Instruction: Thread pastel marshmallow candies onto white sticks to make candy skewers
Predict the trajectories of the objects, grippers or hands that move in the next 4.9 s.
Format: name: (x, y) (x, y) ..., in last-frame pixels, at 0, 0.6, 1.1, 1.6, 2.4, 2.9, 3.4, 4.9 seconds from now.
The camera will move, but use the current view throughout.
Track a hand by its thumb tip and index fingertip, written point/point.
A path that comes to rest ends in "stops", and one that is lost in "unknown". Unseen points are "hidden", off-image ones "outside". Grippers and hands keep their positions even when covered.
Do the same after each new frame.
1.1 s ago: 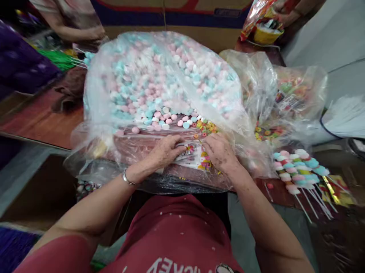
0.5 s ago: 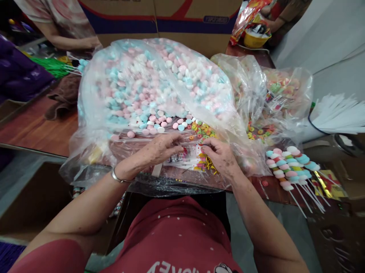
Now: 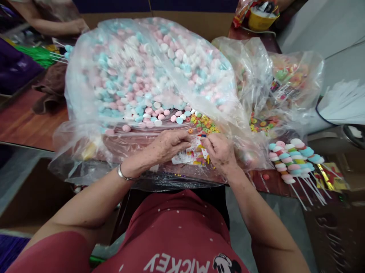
blue-tipped pastel marshmallow skewer: hidden hidden hidden hidden hidden (293, 165) hidden (212, 170)
clear printed candy wrapper: (193, 148) (203, 150) (215, 171) (203, 169) (230, 186) (205, 169) (189, 159) (184, 163)
clear printed candy wrapper: hidden (203, 153) (219, 203) hidden hidden hidden hidden hidden
left hand: (189, 142)/(189, 144) (199, 158)/(191, 165) (211, 168)/(210, 172) (201, 166)/(199, 169) (229, 185)/(230, 189) (201, 168)/(203, 171) (189, 157)/(186, 161) (190, 161)/(192, 167)
right hand: (202, 139)/(207, 149) (215, 157)/(212, 167) (267, 176)/(254, 174) (227, 205)/(226, 203) (306, 264)/(300, 260) (307, 194)/(306, 188) unknown

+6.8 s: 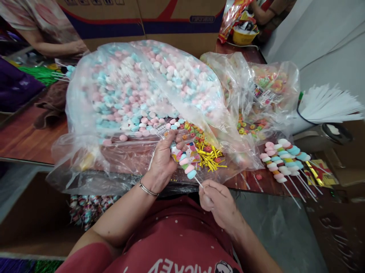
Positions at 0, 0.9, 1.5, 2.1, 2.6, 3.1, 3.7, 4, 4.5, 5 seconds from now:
blue-tipped pastel marshmallow skewer: (184, 161) (184, 149) (178, 155) (179, 147) (182, 138) (191, 156) (189, 186) (187, 182) (183, 174) (178, 171)
clear printed candy wrapper: (171, 141) (178, 138) (173, 149) (177, 142) (181, 135) (190, 155) (189, 186) (187, 181) (184, 172) (179, 169)
left hand: (177, 128)/(176, 133) (200, 150)/(196, 153) (172, 129)/(170, 134) (197, 146)/(191, 147) (198, 154)/(201, 162) (213, 204)/(218, 203) (193, 192)/(195, 193) (192, 185)/(198, 187) (192, 166)/(187, 171) (188, 161)/(183, 165)
right hand: (201, 188)/(201, 196) (198, 173)/(194, 179) (200, 180)/(196, 185) (194, 170)/(190, 176) (202, 166)/(196, 160) (207, 167)/(202, 169) (196, 187)/(195, 195) (203, 179)/(206, 194) (223, 163)/(219, 164) (219, 160)/(216, 162)

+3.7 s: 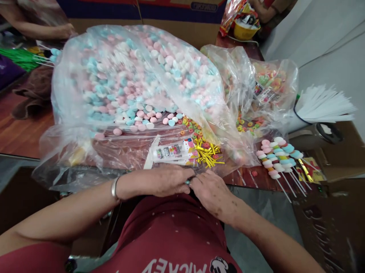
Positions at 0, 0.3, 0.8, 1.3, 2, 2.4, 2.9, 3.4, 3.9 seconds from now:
blue-tipped pastel marshmallow skewer: (187, 183) (185, 178) (182, 170) (176, 167) (173, 165) (189, 176) (190, 169) (183, 176) (173, 194)
clear printed candy wrapper: (187, 183) (186, 177) (183, 168) (178, 165) (175, 164) (189, 176) (190, 169) (183, 176) (173, 194)
gold twist tie: hidden hidden hidden hidden (200, 144) (204, 152) (202, 155) (194, 160) hidden
left hand: (192, 189)/(194, 189) (191, 181)/(197, 184) (192, 163)/(185, 167) (188, 157)/(182, 161) (184, 152)/(177, 158) (201, 159)/(194, 165) (200, 162)/(190, 159) (200, 168)/(196, 168) (193, 206)/(194, 199)
right hand: (194, 184)/(193, 191) (202, 175)/(205, 190) (221, 160)/(217, 160) (218, 156)/(214, 158) (202, 145)/(199, 147) (210, 148)/(212, 149) (204, 158)/(206, 159) (197, 171)/(191, 169) (192, 197)/(188, 198)

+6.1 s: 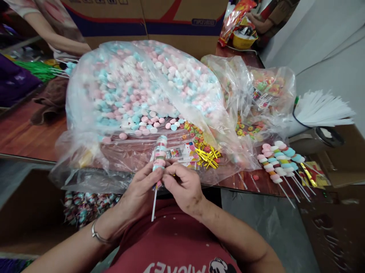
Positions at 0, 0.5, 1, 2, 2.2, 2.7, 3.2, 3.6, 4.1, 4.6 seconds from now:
pink, white and orange marshmallow skewer: (269, 168) (269, 168) (269, 168) (269, 168) (269, 168) (269, 168) (280, 168) (235, 173) (228, 169) (218, 179)
clear printed candy wrapper: (178, 153) (178, 153) (173, 145) (185, 155) (191, 159) (192, 167) (192, 172) (190, 175) (188, 174) (182, 175)
right hand: (161, 178)/(159, 185) (190, 146)/(188, 151) (190, 142)/(188, 147) (198, 160)/(194, 161) (203, 163)/(201, 170) (260, 172)/(255, 169) (297, 194)/(290, 191) (261, 186)/(256, 180) (255, 181)/(248, 176) (249, 188)/(242, 185)

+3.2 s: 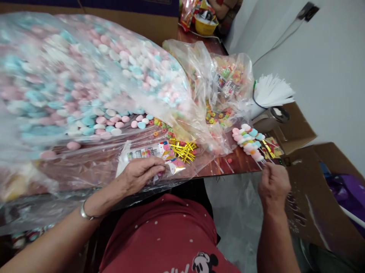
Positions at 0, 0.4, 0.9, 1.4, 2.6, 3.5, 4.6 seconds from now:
pink, white and orange marshmallow skewer: (249, 147) (210, 161) (203, 158) (194, 170) (172, 172) (152, 166) (152, 159)
clear printed candy wrapper: (167, 168) (164, 172) (163, 172) (156, 174) (155, 168) (127, 150) (133, 145)
left hand: (164, 166)/(165, 170) (161, 169)/(162, 174) (161, 169)/(161, 174) (160, 169)/(156, 179) (170, 177)/(183, 163) (131, 134)/(132, 137) (156, 144)/(155, 148)
right hand: (263, 167)/(258, 166) (233, 168)/(228, 163) (228, 165)/(221, 161) (223, 172)/(216, 171) (190, 175)/(189, 185) (176, 178)/(172, 182) (170, 178)/(165, 182)

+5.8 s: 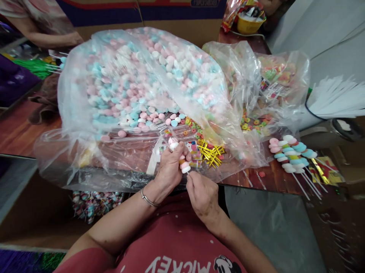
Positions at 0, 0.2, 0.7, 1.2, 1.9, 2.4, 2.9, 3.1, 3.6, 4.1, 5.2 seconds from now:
pink, white and orange marshmallow skewer: (180, 156) (180, 158) (177, 163) (178, 159) (179, 160) (179, 159) (179, 161) (178, 156) (179, 159) (175, 150) (170, 161)
clear printed candy wrapper: (171, 140) (170, 139) (165, 144) (168, 143) (167, 145) (165, 146) (166, 145) (170, 145) (173, 153) (174, 150) (170, 161)
left hand: (186, 140)/(182, 145) (174, 135)/(179, 139) (175, 131)/(169, 141) (183, 138)/(178, 145) (180, 135)/(174, 137) (175, 134)/(170, 143) (174, 133)/(174, 139) (184, 141)/(181, 143) (172, 135)/(173, 138) (187, 143)/(187, 149) (195, 169)/(195, 162)
right hand: (193, 177)/(188, 178) (193, 177)/(188, 180) (189, 180)/(185, 182) (188, 175)/(186, 183) (192, 176)/(191, 183) (194, 176)/(191, 180) (191, 176)/(189, 184) (191, 172)/(188, 180) (192, 173)/(188, 179) (192, 176)/(189, 187) (186, 173)/(180, 161)

